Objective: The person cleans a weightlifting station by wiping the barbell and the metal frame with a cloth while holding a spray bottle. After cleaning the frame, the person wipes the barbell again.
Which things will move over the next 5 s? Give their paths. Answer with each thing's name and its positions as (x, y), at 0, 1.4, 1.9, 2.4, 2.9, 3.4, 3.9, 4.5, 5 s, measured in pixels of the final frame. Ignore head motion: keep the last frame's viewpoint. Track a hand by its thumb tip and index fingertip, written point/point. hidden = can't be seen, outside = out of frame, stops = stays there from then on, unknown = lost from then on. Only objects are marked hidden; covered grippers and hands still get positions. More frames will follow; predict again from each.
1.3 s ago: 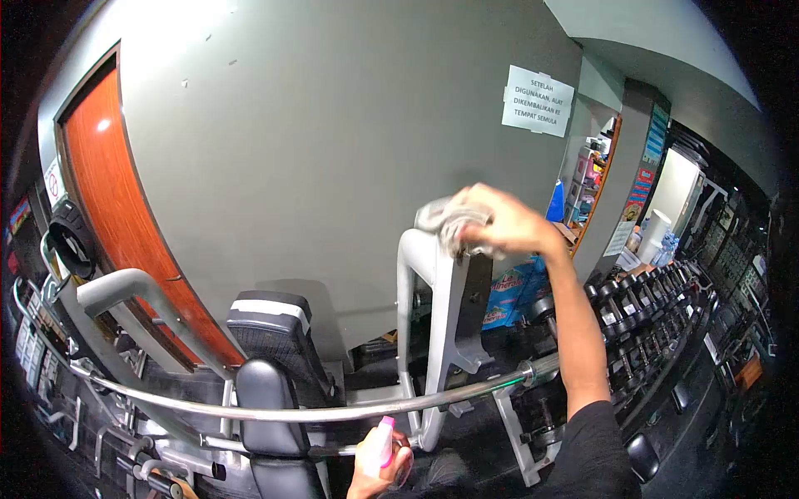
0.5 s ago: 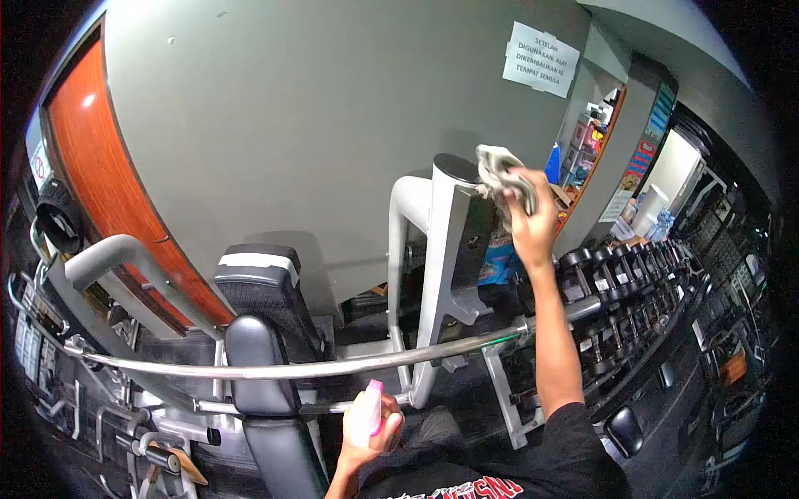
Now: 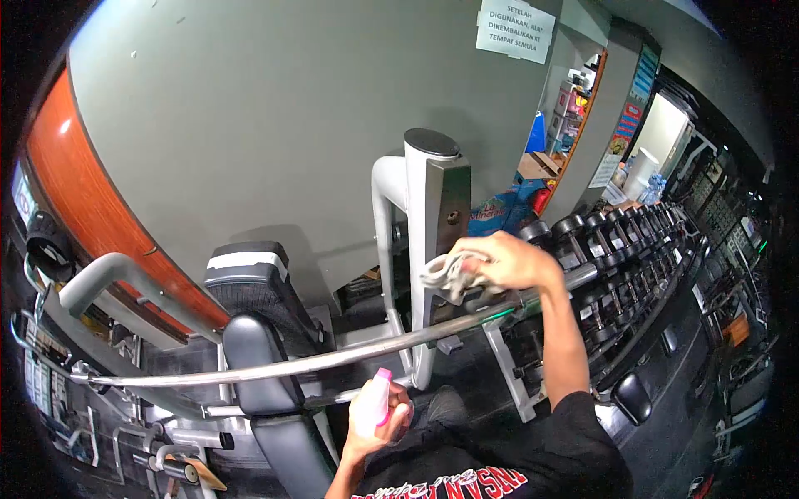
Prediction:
gray cleaning cloth: (454, 276) (472, 316) (449, 323) (460, 328) (448, 323) (439, 335) (469, 349) (438, 360) (431, 371)
spray bottle with pink nozzle: (385, 403) (423, 397) (406, 402) (396, 409) (389, 413) (384, 408) (412, 405) (400, 408) (395, 412)
left hand: (407, 402)/(398, 391) (441, 395)/(434, 387) (426, 399)/(417, 394) (416, 403)/(408, 401) (409, 407)/(400, 400) (404, 403)/(395, 399) (427, 405)/(421, 399) (416, 405)/(411, 399) (413, 407)/(407, 401)
right hand: (461, 262)/(457, 260) (463, 328)/(471, 315) (455, 323)/(448, 311) (464, 323)/(456, 311) (461, 326)/(457, 316) (456, 334)/(445, 328) (477, 337)/(470, 327) (446, 356)/(441, 348) (439, 353)/(428, 350)

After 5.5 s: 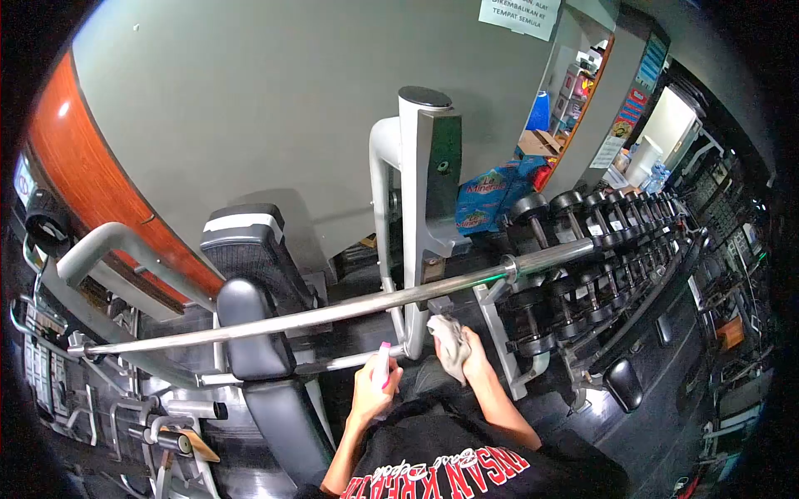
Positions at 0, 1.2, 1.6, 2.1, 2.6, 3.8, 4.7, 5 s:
gray cleaning cloth: (449, 343) (503, 432) (501, 442) (444, 352) (434, 326) (396, 305) (429, 317) (413, 348)
spray bottle with pink nozzle: (383, 371) (433, 426) (434, 445) (413, 431) (387, 419) (421, 444) (413, 445) (416, 448)
left hand: (400, 368)/(395, 361) (447, 414)/(440, 416) (445, 435)/(438, 436) (426, 426)/(419, 423) (398, 413)/(394, 412) (432, 434)/(428, 432) (424, 437)/(421, 433) (426, 439)/(424, 437)
right hand: (466, 322)/(446, 319) (524, 416)/(503, 413) (518, 426)/(501, 422) (452, 341)/(455, 331) (424, 338)/(433, 322) (408, 318)/(403, 304) (424, 327)/(422, 317) (415, 354)/(413, 345)

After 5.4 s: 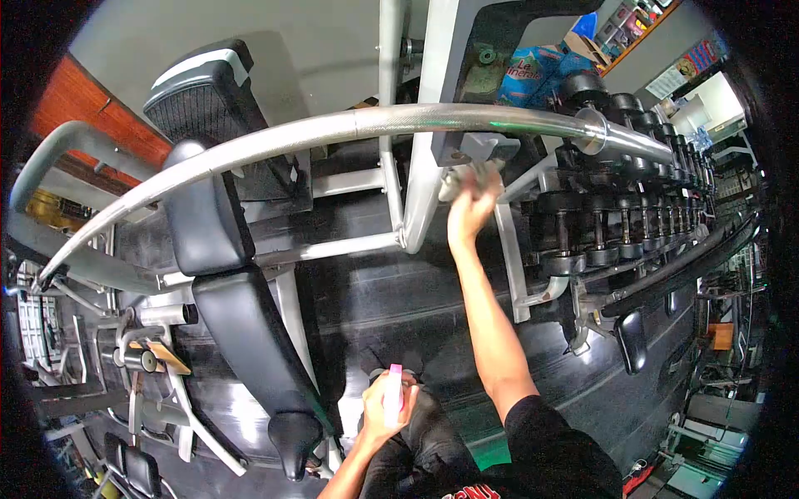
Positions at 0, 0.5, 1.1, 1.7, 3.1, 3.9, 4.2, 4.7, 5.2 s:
gray cleaning cloth: (464, 181) (434, 239) (432, 274) (507, 350) (574, 220) (605, 119) (536, 107) (526, 92) (582, 55)
spray bottle with pink nozzle: (395, 395) (403, 401) (384, 405) (400, 486) (529, 233) (536, 220) (514, 228) (524, 219) (532, 205)
left hand: (412, 381)/(409, 378) (421, 395)/(416, 384) (406, 396)/(399, 395) (427, 471)/(420, 464) (559, 208)/(547, 199) (551, 196)/(543, 189) (517, 189)/(503, 174) (524, 186)/(520, 177) (541, 177)/(530, 163)
right hand: (469, 171)/(482, 162) (431, 230)/(440, 220) (434, 266)/(442, 257) (540, 342)/(520, 327) (597, 213)/(578, 198) (587, 139)/(612, 110) (547, 141)/(544, 89) (535, 121)/(529, 79) (594, 98)/(594, 55)

